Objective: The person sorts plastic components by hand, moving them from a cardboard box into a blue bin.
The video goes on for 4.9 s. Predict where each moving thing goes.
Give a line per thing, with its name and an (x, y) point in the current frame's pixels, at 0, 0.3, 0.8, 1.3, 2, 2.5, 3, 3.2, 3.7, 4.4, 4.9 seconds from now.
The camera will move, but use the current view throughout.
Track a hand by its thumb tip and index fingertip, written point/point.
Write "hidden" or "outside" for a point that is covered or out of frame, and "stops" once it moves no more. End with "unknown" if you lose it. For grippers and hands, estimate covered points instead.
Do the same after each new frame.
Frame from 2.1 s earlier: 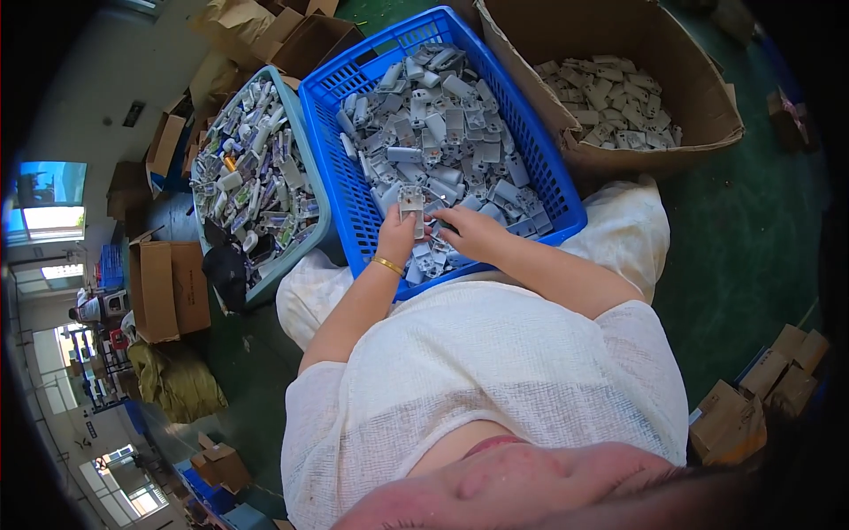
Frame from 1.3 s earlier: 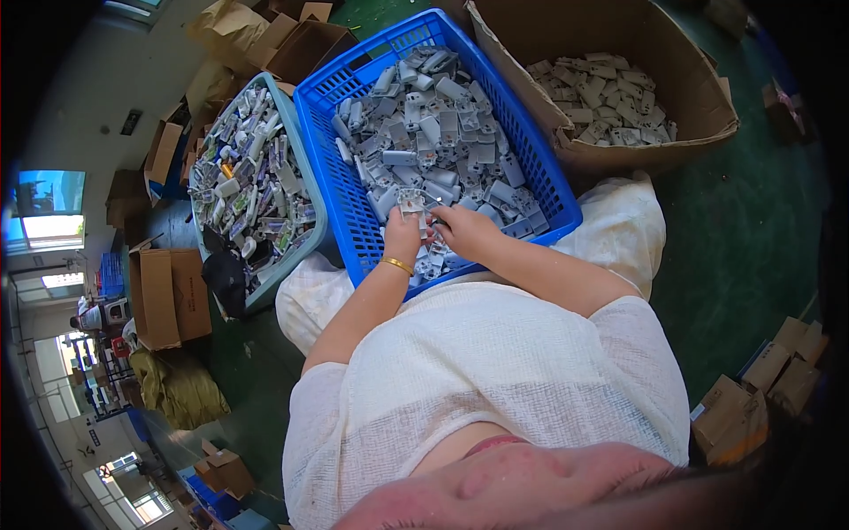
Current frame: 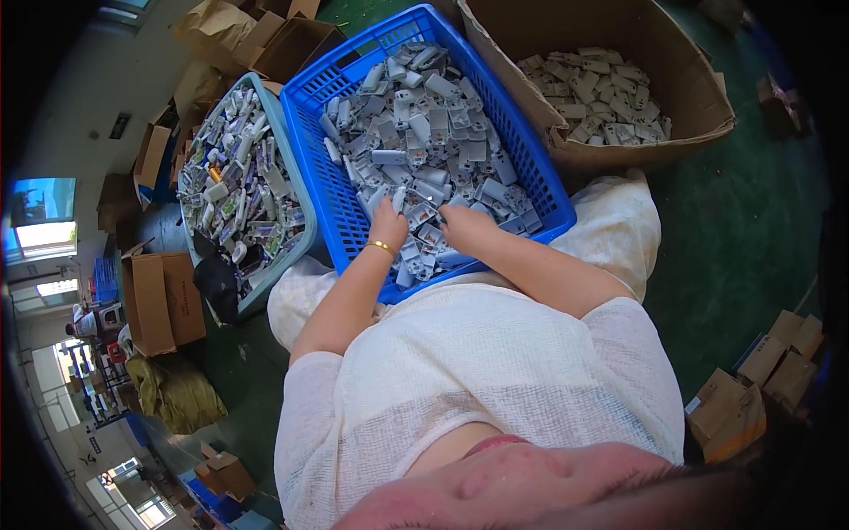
green-handled screwdriver: (436, 212) (449, 220) (451, 218) (451, 218) (446, 202) (438, 214) (436, 218) (435, 214) (446, 207) (453, 222) (452, 228)
white plastic housing: (399, 199) (482, 97) hidden hidden hidden hidden hidden hidden hidden hidden hidden
white plastic housing: hidden hidden hidden hidden (409, 190) (404, 209) (413, 204) (412, 204) (382, 198) (534, 59) hidden
left hand: (397, 209)/(390, 195) (456, 108)/(447, 90) (418, 222)/(417, 207) (413, 211)/(416, 204) (398, 195)/(394, 192) (400, 203)/(400, 195) (416, 215)/(416, 205) (417, 213)/(418, 203) (388, 217)/(390, 200) (415, 120)/(413, 111) (408, 256)/(420, 250)
right hand: (442, 227)/(444, 217) (452, 231)/(453, 220) (454, 228)/(455, 219) (451, 227)/(451, 216) (446, 212)/(446, 195) (434, 224)/(430, 205) (439, 228)/(431, 213) (437, 221)/(432, 206) (453, 221)/(451, 208) (453, 231)/(453, 219) (457, 237)/(455, 226)

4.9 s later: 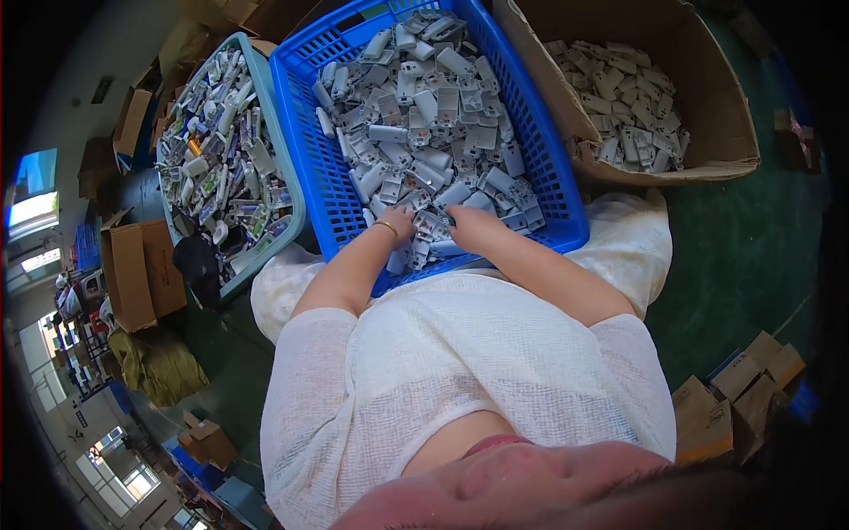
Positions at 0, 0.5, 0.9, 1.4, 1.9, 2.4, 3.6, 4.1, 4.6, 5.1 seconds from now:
green-handled screwdriver: (448, 219) (436, 212) (433, 216) (433, 212) (432, 206) (439, 204) (432, 195) (448, 203) (432, 192) (429, 200)
white plastic housing: hidden (403, 197) (405, 197) (406, 187) (371, 156) (611, 95) hidden hidden hidden hidden
white plastic housing: hidden hidden hidden hidden hidden hidden (415, 201) (421, 193) (396, 177) (390, 181)
left hand: (397, 240)/(410, 232) (397, 204)/(398, 190) (408, 208)/(404, 192) (405, 201)/(399, 185) (378, 169)/(375, 154) (408, 156)/(404, 145) (395, 178)/(416, 179) (413, 192)/(427, 178) (403, 188)/(389, 169) (391, 191)/(382, 170)
right hand: (453, 229)/(452, 216) (438, 220)/(435, 204) (434, 223)/(426, 208) (433, 219)/(428, 204) (436, 222)/(435, 207) (438, 219)/(441, 206) (425, 205)/(419, 188) (441, 183)/(430, 172) (428, 202)/(426, 183) (431, 210)/(427, 189)

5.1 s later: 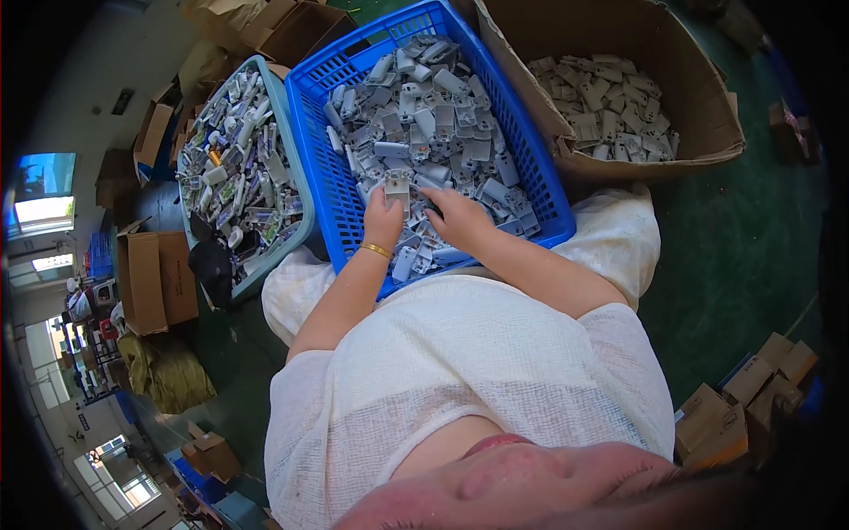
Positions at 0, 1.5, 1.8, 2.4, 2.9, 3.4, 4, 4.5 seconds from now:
white plastic housing: (397, 189) (407, 188) (410, 190) (401, 180) (571, 55) hidden hidden hidden
left hand: (397, 199)/(389, 180) (405, 197)/(400, 186) (410, 198)/(405, 191) (398, 194)/(386, 170) (414, 92)/(419, 80) (392, 234)/(393, 226) (406, 211)/(397, 199) (396, 188)/(393, 181)
right hand: (432, 213)/(429, 194) (431, 216)/(426, 199) (433, 218)/(430, 203) (439, 219)/(440, 206) (441, 223)/(442, 209) (435, 219)/(436, 207) (431, 211)/(432, 199) (423, 215)/(418, 199)

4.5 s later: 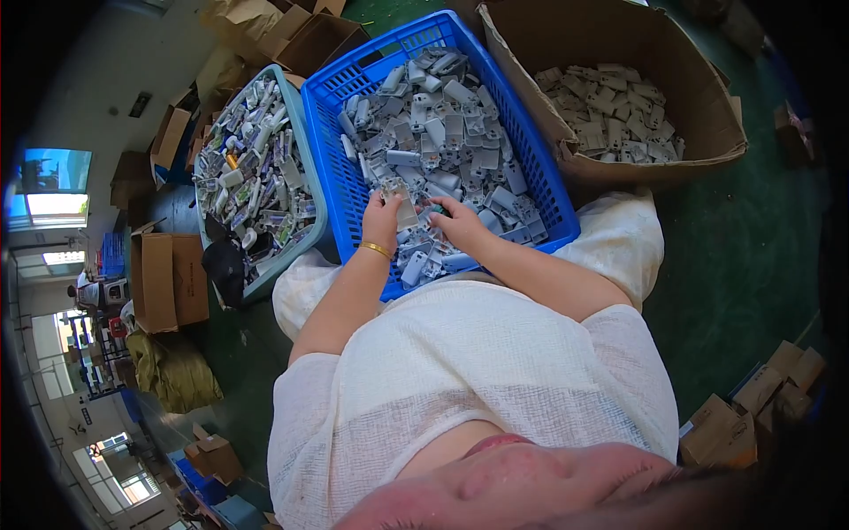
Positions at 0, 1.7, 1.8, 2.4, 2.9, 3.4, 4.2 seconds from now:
green-handled screwdriver: (436, 208) (451, 214) (456, 214) (452, 206) (438, 213) (434, 216) (445, 210)
white plastic housing: hidden hidden hidden (409, 180) (417, 203) (413, 201) (400, 189)
left hand: (401, 195)/(398, 188) (408, 224)/(393, 215) (414, 222)/(398, 215) (403, 187)/(398, 167) (418, 214)/(418, 193) (415, 207)/(413, 195) (397, 207)/(388, 178)
right hand: (428, 221)/(423, 206) (445, 221)/(446, 211) (448, 221)/(449, 211) (445, 216)/(446, 206) (436, 222)/(435, 202) (436, 225)/(430, 208) (445, 218)/(443, 203)

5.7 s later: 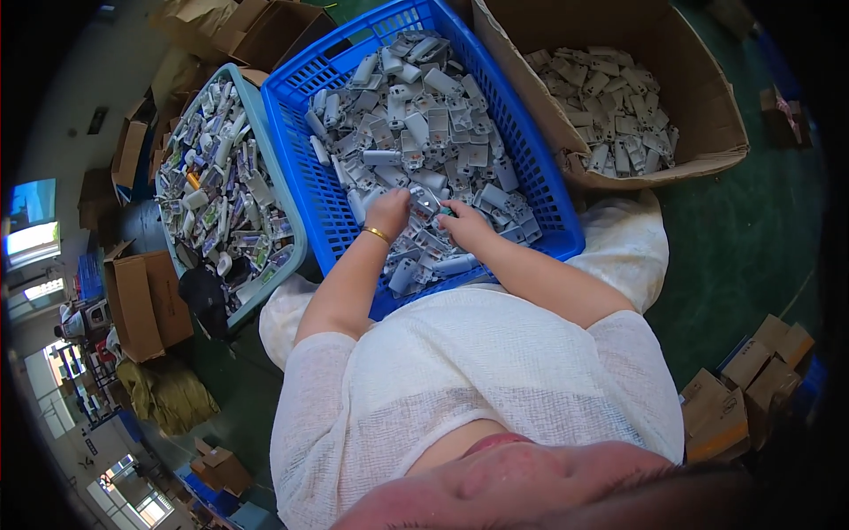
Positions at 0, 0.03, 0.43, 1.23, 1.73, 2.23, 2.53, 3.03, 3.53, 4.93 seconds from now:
green-handled screwdriver: (443, 209) (443, 210) (433, 214) (430, 221) (433, 216) (427, 220) stops
white plastic housing: (422, 200) (423, 199) (405, 190) (408, 201) (410, 197) (408, 199) (409, 196) (407, 202) (407, 200) (412, 189)
left hand: (405, 208)/(404, 205) (404, 204)/(403, 198) (403, 197)/(393, 187) (410, 211)/(405, 198) (409, 205)/(401, 194) (405, 206)/(397, 194) (409, 204)/(401, 192) (405, 208)/(398, 196) (405, 208)/(400, 197) (419, 196)/(419, 189)
right hand: (436, 220)/(436, 207) (436, 219)/(437, 206) (431, 225)/(430, 206) (431, 231)/(426, 215) (432, 224)/(428, 210) (428, 229)/(426, 216) (431, 225)/(428, 213) (430, 228)/(425, 215) (431, 228)/(424, 215) (431, 239)/(430, 224)

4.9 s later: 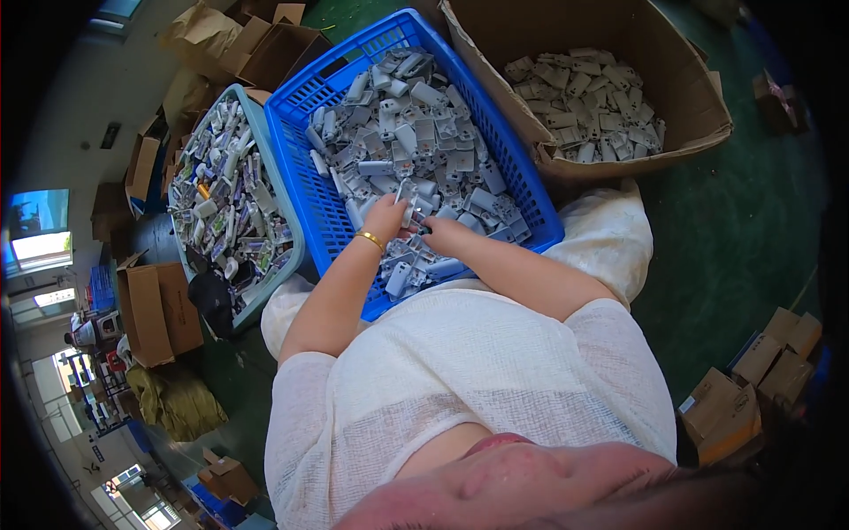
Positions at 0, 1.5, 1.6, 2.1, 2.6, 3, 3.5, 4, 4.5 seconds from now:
green-handled screwdriver: (421, 225) (428, 208) (427, 208) (409, 214) (397, 193) hidden hidden hidden (406, 203)
left hand: (408, 199)/(409, 193) (399, 224)/(398, 217) (392, 214)/(388, 211) (382, 229)/(379, 223) (383, 222)/(370, 206) (507, 285)/(521, 241) (472, 244)/(477, 206) (404, 238)/(394, 201) (408, 229)/(412, 214)
right hand: (422, 241)/(422, 227) (421, 214)/(423, 205) (417, 215)/(422, 204) (399, 227)/(400, 206) (398, 209)/(400, 192) (441, 176)/(437, 170) (441, 168)/(442, 164) (425, 176)/(431, 163) (390, 222)/(395, 207)

